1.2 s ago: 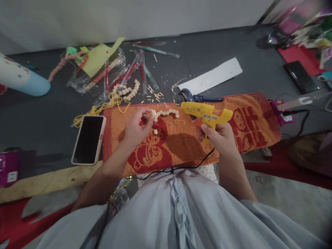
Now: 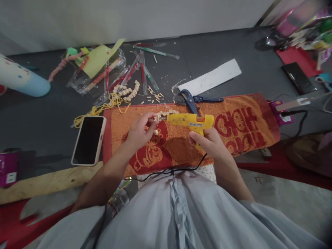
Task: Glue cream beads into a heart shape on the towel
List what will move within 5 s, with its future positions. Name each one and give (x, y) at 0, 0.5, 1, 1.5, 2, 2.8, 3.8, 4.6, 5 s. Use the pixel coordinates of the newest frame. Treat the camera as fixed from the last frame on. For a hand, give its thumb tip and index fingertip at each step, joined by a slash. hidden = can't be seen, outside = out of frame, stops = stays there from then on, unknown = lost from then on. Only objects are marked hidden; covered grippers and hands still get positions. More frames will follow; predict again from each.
yellow hot glue gun: (193, 122) (195, 128) (199, 132) (198, 132) (199, 134) (197, 129) (196, 129) stops
small cream bead cluster: (158, 118) (161, 123) (164, 127) (164, 128) (165, 130) (163, 127) (163, 128) (163, 127) (163, 125)
left hand: (156, 122)/(156, 117) (160, 128)/(160, 123) (162, 131)/(162, 127) (163, 132)/(161, 128) (163, 133)/(162, 128) (161, 129)/(162, 125) (161, 129)/(161, 128) (162, 128)/(161, 126) (162, 127)/(162, 125)
right hand: (188, 133)/(192, 144) (191, 139)/(194, 148) (195, 143)/(193, 148) (195, 144)/(192, 149) (195, 144)/(193, 149) (194, 139)/(193, 144) stops

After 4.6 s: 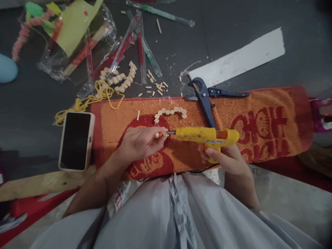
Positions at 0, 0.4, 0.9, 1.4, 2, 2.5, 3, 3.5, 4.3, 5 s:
yellow hot glue gun: (210, 137) (211, 138) (213, 138) (219, 138) (229, 105) (229, 109) stops
small cream bead cluster: (165, 132) (166, 131) (166, 129) (165, 127) (163, 127) (164, 130) (164, 130) (160, 125) stops
left hand: (163, 134)/(163, 130) (164, 134)/(164, 129) (164, 135)/(162, 126) (164, 132)/(161, 125) (166, 132)/(160, 128) (172, 137)/(160, 131) (162, 132)/(159, 127) (148, 124)/(155, 111) (153, 121)/(161, 113) (154, 122)/(161, 113)
right hand: (204, 151)/(201, 155) (206, 152)/(201, 155) (207, 153)/(202, 156) (212, 151)/(205, 149) (230, 117)/(237, 104) (164, 137)/(169, 133) (164, 132)/(165, 133) (160, 128)/(162, 128) stops

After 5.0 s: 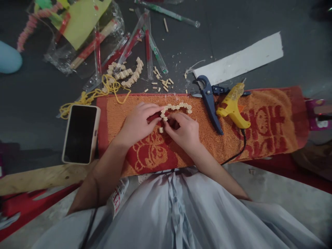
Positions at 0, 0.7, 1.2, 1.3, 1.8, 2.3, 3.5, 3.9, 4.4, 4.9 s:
left hand: (159, 117)/(166, 109) (160, 116)/(166, 109) (159, 111)/(156, 122) (162, 112)/(157, 125) (167, 113)/(158, 125) (167, 114)/(157, 126) (165, 113)/(157, 126) (165, 114)/(159, 125) (161, 110)/(154, 126) (159, 118)/(163, 112)

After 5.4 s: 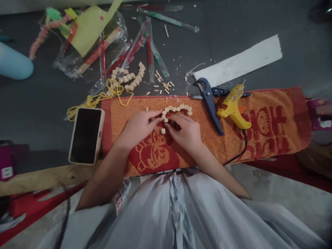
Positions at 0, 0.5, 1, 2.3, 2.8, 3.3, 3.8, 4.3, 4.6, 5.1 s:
small cream bead cluster: (163, 131) (163, 131) (163, 131) (195, 123) (193, 124) (200, 120) (190, 118) stops
left hand: (161, 118)/(164, 112) (163, 125)/(164, 111) (162, 120)/(162, 112) (157, 113)/(155, 116) stops
right hand: (167, 123)/(166, 122) (192, 121)/(194, 108) (191, 122)/(189, 115) (203, 125)/(195, 123) (194, 127)/(190, 121) (200, 122)/(196, 116) (189, 120)/(191, 117) (189, 120)/(194, 119) (187, 120)/(194, 119) (188, 120)/(192, 118)

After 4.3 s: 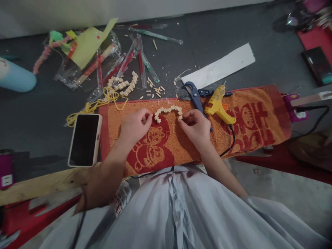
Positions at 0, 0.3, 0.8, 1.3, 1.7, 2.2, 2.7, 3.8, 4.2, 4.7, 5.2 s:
left hand: (151, 116)/(149, 118) (151, 116)/(149, 118) (151, 116)/(150, 118) (151, 116)/(150, 119) (151, 115)/(149, 117) (163, 95)/(163, 98) (180, 97)/(178, 99) (180, 108)/(180, 109) stops

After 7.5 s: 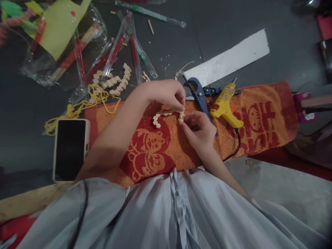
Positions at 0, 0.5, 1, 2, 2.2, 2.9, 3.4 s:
left hand: (182, 110)/(180, 110) (182, 111)/(180, 110) (183, 111)/(181, 111) (181, 111)/(181, 111) (182, 111)/(181, 111) (185, 107)/(183, 105) (168, 124)/(166, 130)
right hand: (182, 122)/(187, 118) (182, 122)/(186, 118) (183, 122)/(184, 123) (182, 121)/(182, 123) (182, 122)/(182, 123) (181, 123)/(185, 122) (201, 121)/(198, 120)

